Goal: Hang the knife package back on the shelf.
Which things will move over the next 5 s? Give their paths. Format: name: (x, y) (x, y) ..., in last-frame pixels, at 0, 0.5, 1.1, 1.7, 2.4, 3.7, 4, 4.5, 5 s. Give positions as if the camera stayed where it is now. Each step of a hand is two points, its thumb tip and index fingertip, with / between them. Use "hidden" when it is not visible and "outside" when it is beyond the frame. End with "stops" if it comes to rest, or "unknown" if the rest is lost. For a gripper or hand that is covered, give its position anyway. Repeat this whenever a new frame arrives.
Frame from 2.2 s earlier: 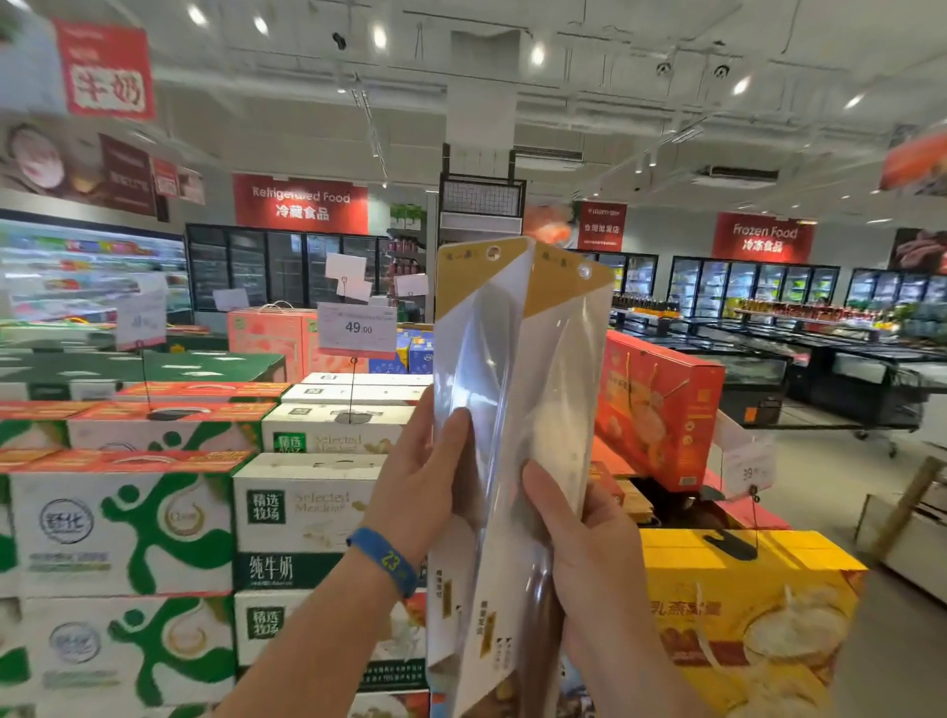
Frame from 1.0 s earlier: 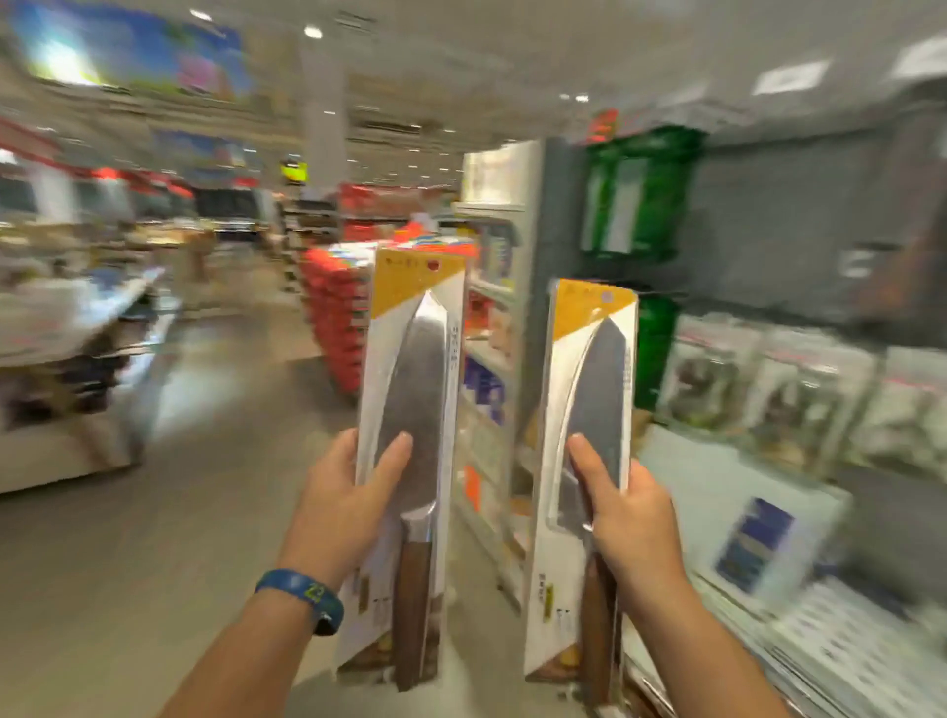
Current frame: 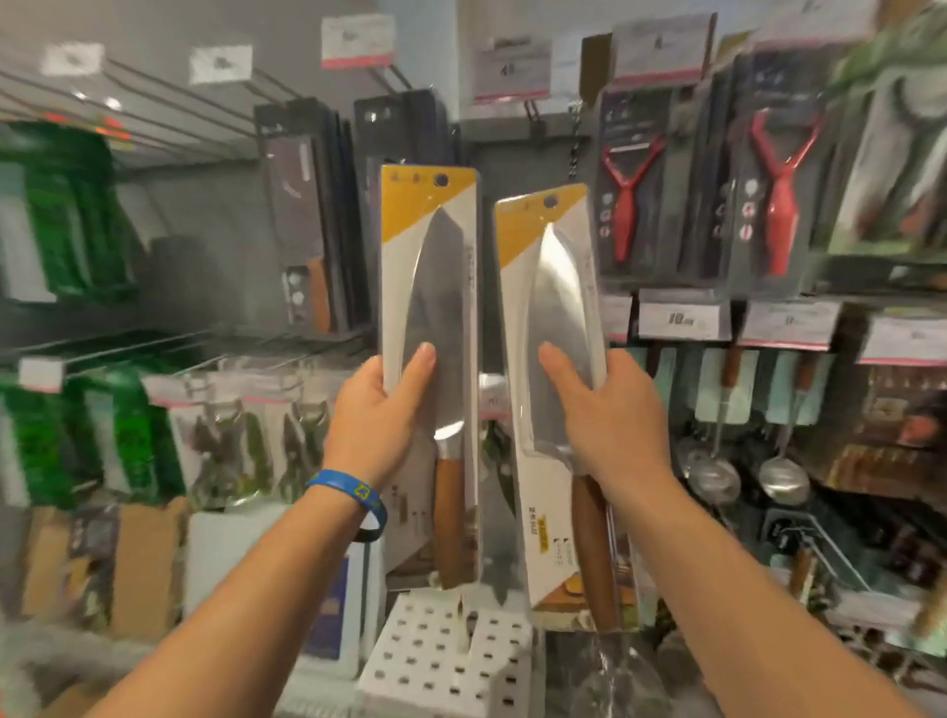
yellow and white knife package: (431, 382) (384, 278) (422, 235) (418, 224) (417, 225) (420, 225) (412, 223) (444, 236) (450, 231)
yellow and white knife package: (565, 412) (558, 304) (581, 196) (579, 208) (575, 213) (567, 227) (563, 231) (566, 234) (558, 241)
hinged price tag marked 49: (512, 71) (512, 71) (487, 9) (477, 9) stops
left hand: (425, 341)/(414, 386) (420, 235)/(416, 274) (469, 199)/(458, 240) (472, 190)/(449, 233) (476, 192)/(459, 233) (472, 178)/(468, 221) (470, 188)/(451, 228) (485, 188)/(483, 231) (493, 74)/(467, 44)
right hand: (549, 337)/(567, 367) (535, 203)/(561, 239) (560, 95)/(588, 148) (560, 103)/(585, 156) (548, 108)/(576, 146) (550, 114)/(572, 157) (542, 120)/(569, 164) (546, 126)/(571, 166) (547, 131)/(565, 172)

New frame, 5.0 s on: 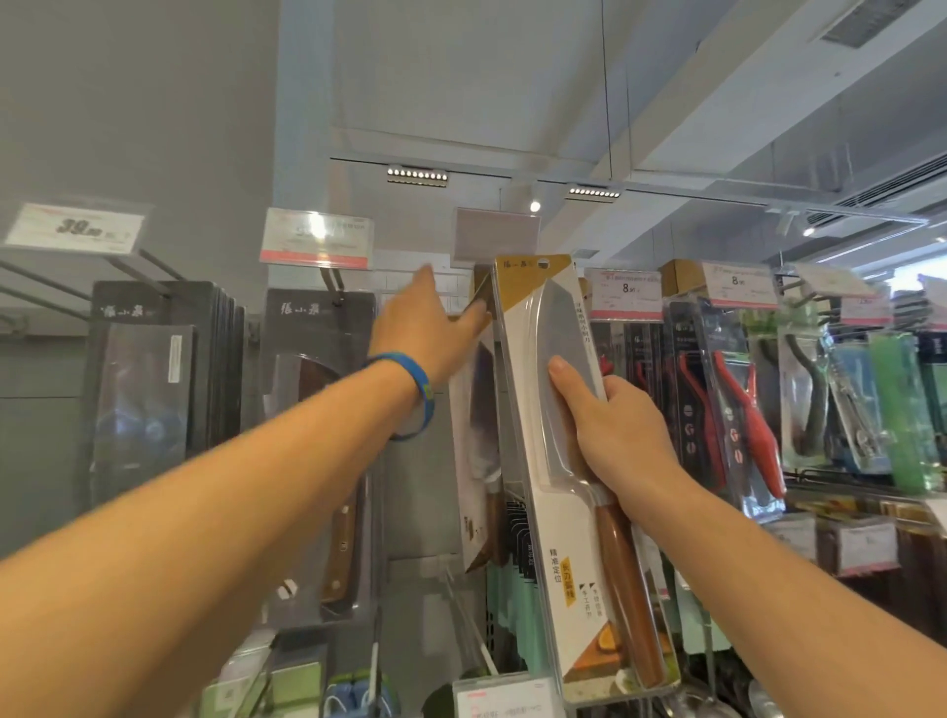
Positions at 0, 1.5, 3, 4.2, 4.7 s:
yellow and white knife package: (577, 477) (509, 491) (512, 500) (507, 477) (503, 474)
hinged price tag marked 49: (494, 237) (508, 261) (507, 265) (508, 272) (504, 274)
left hand: (482, 293)/(442, 260) (477, 252)/(465, 259) (479, 255)/(466, 259) (481, 265)/(472, 271) (482, 270)/(471, 273)
right hand: (560, 357)/(565, 395) (487, 396)/(514, 432) (502, 392)/(505, 427) (514, 383)/(518, 413) (502, 384)/(513, 423)

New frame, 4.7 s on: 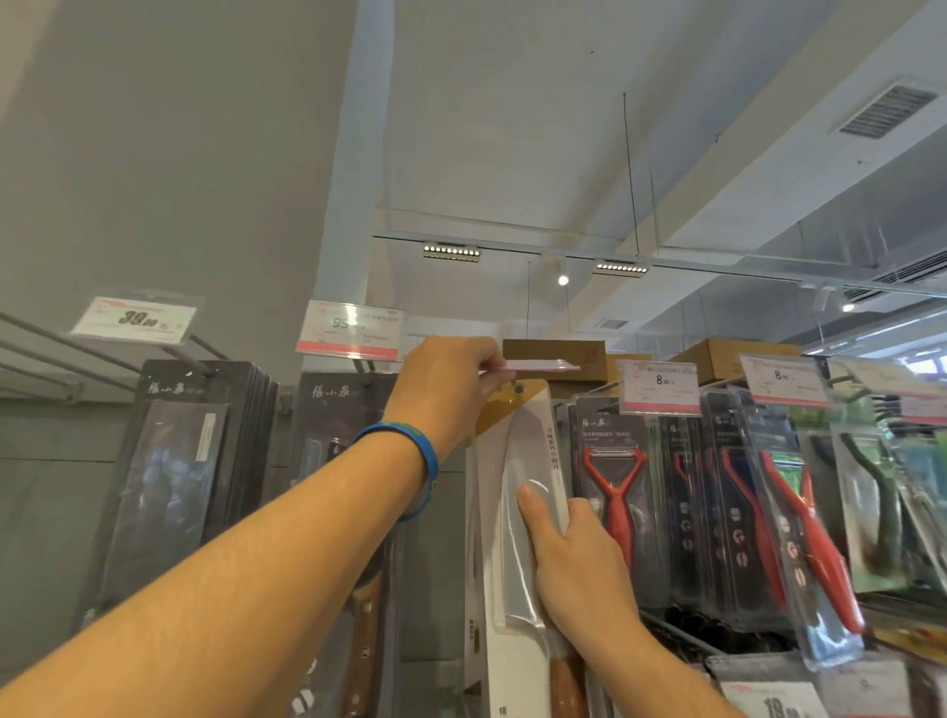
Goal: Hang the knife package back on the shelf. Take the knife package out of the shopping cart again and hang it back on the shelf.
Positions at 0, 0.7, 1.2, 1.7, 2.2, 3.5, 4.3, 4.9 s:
yellow and white knife package: (528, 585) (562, 582) (555, 582) (501, 585) (485, 553) hidden hidden hidden
left hand: (510, 363)/(499, 364) (515, 350)/(492, 360) (508, 338)/(491, 355) (504, 412)/(502, 386) (440, 619)/(463, 627) unknown
right hand: (529, 482)/(541, 523) (555, 463)/(556, 491) (546, 465)/(545, 497) (499, 485)/(532, 503) (522, 534)/(523, 532) unknown

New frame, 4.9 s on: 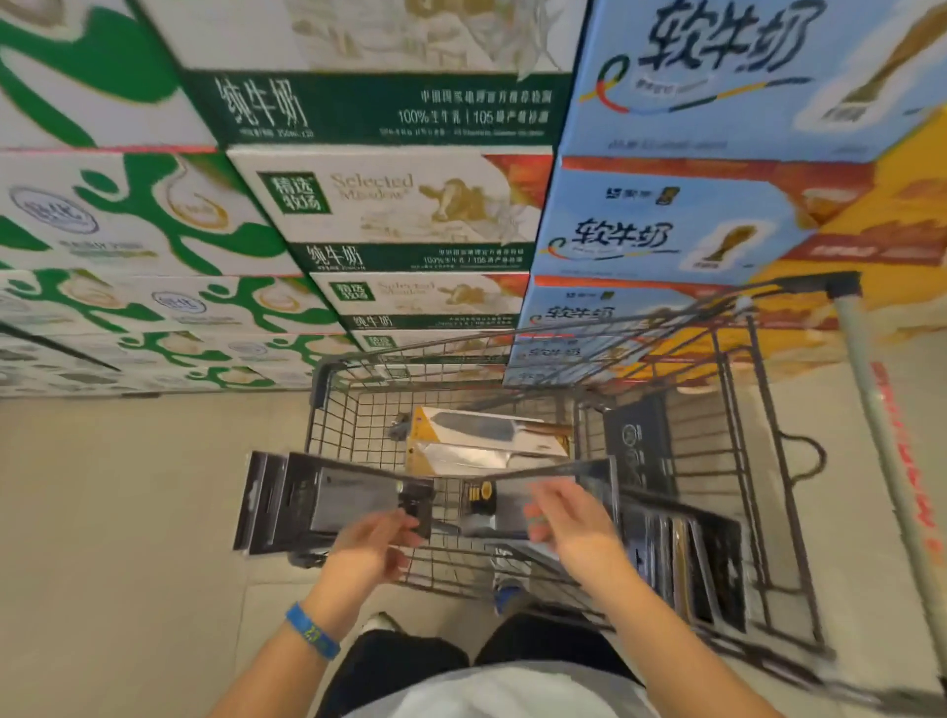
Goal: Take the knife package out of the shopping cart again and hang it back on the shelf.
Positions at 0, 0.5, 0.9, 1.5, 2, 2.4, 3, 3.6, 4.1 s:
yellow and white knife package: (481, 460) (481, 460) (470, 465) (471, 437) (489, 392) (427, 319) outside hidden hidden
yellow and white knife package: (491, 431) (491, 431) (476, 438) (477, 417) (503, 385) (467, 302) (155, 210) hidden hidden
left hand: (398, 516)/(413, 526) (467, 464)/(466, 467) (451, 453)/(456, 458) (472, 424)/(463, 425) (498, 412)/(480, 414) (438, 311)/(426, 308) outside unknown
right hand: (533, 480)/(524, 486) (493, 438)/(491, 424) (492, 458)/(494, 425) (493, 458)/(506, 412) (491, 430)/(521, 395) (456, 373)/(490, 316) (29, 287)/(119, 164) unknown

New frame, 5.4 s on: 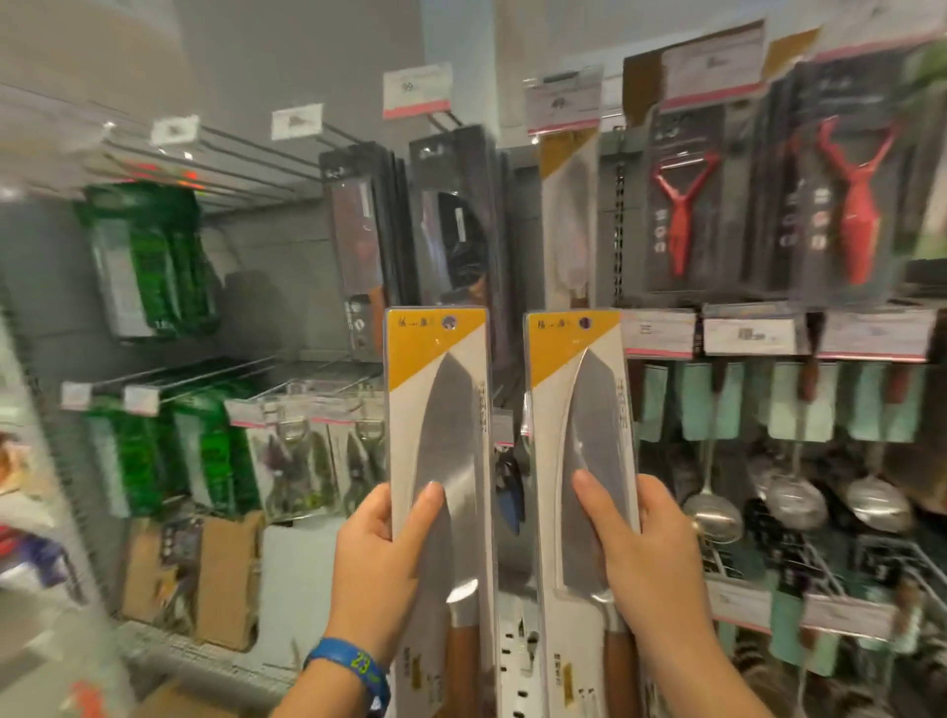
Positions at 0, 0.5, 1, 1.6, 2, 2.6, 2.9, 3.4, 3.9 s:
yellow and white knife package: (440, 533) (441, 361) (468, 313) (504, 290) (521, 267) (524, 278) (523, 265) stops
yellow and white knife package: (584, 533) (571, 416) (562, 341) (592, 280) (614, 235) (620, 247) (617, 249) (625, 243) (618, 248)
hinged price tag marked 49: (562, 101) (562, 101) (562, 101) (557, 68) (553, 43) stops
left hand: (435, 489)/(439, 495) (437, 334)/(440, 359) (471, 272)/(474, 283) (506, 244)/(509, 260) (525, 216)/(526, 237) (524, 228)/(522, 249) (530, 208)/(528, 230) (526, 205)/(521, 243) (518, 203)/(508, 245)

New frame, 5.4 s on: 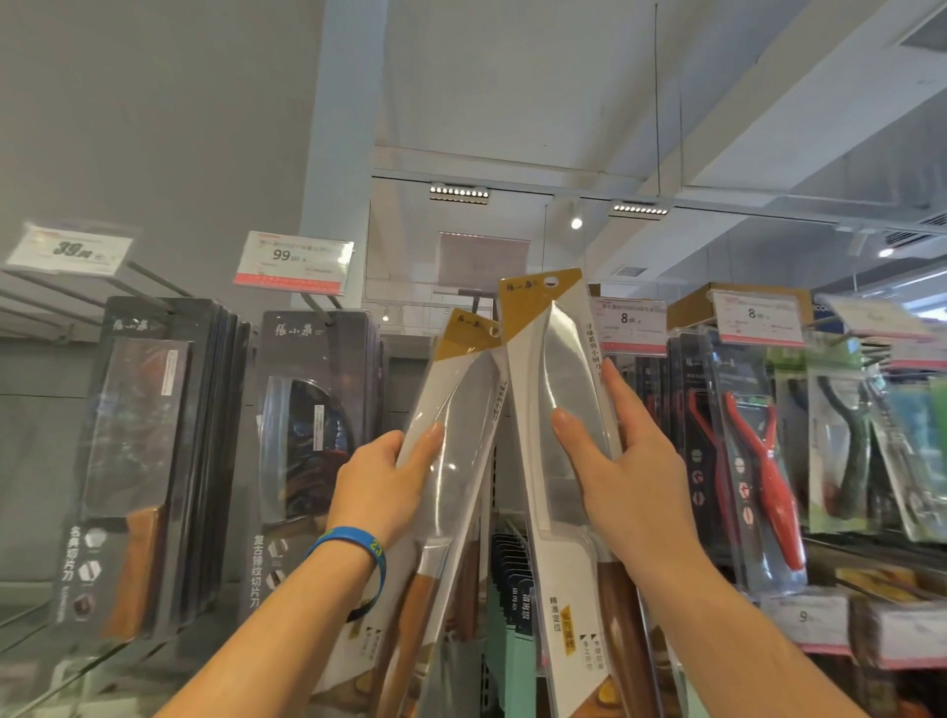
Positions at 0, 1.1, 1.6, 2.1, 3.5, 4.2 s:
yellow and white knife package: (571, 503) (518, 551) (456, 546) (485, 554) (490, 528) (501, 525)
hinged price tag marked 49: (482, 262) (482, 296) stops
left hand: (437, 422)/(410, 473) (457, 303)/(454, 274) (464, 288)/(456, 295) (465, 295)/(459, 295) (474, 292)/(461, 297) (473, 291)/(462, 292)
right hand: (562, 412)/(607, 350) (513, 469)/(550, 411) (456, 475)/(501, 416) (483, 471)/(527, 424) (491, 434)/(531, 390) (491, 433)/(525, 380)

